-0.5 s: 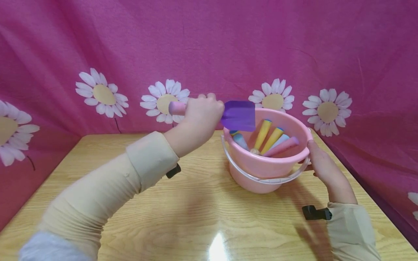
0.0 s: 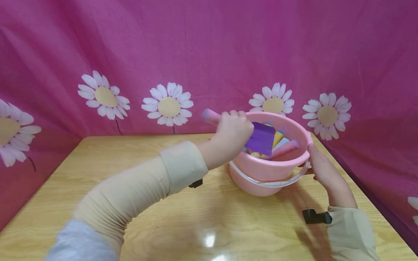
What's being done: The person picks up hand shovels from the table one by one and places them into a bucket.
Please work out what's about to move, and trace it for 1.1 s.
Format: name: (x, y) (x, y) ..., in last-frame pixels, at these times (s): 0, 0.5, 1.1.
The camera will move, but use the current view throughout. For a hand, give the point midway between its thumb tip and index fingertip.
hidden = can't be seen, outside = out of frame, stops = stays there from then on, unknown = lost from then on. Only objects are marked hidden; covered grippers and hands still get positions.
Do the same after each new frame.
toy shovel with purple blade and pink handle: (243, 131) (261, 138) (255, 142)
left hand: (244, 133) (266, 144) (269, 155)

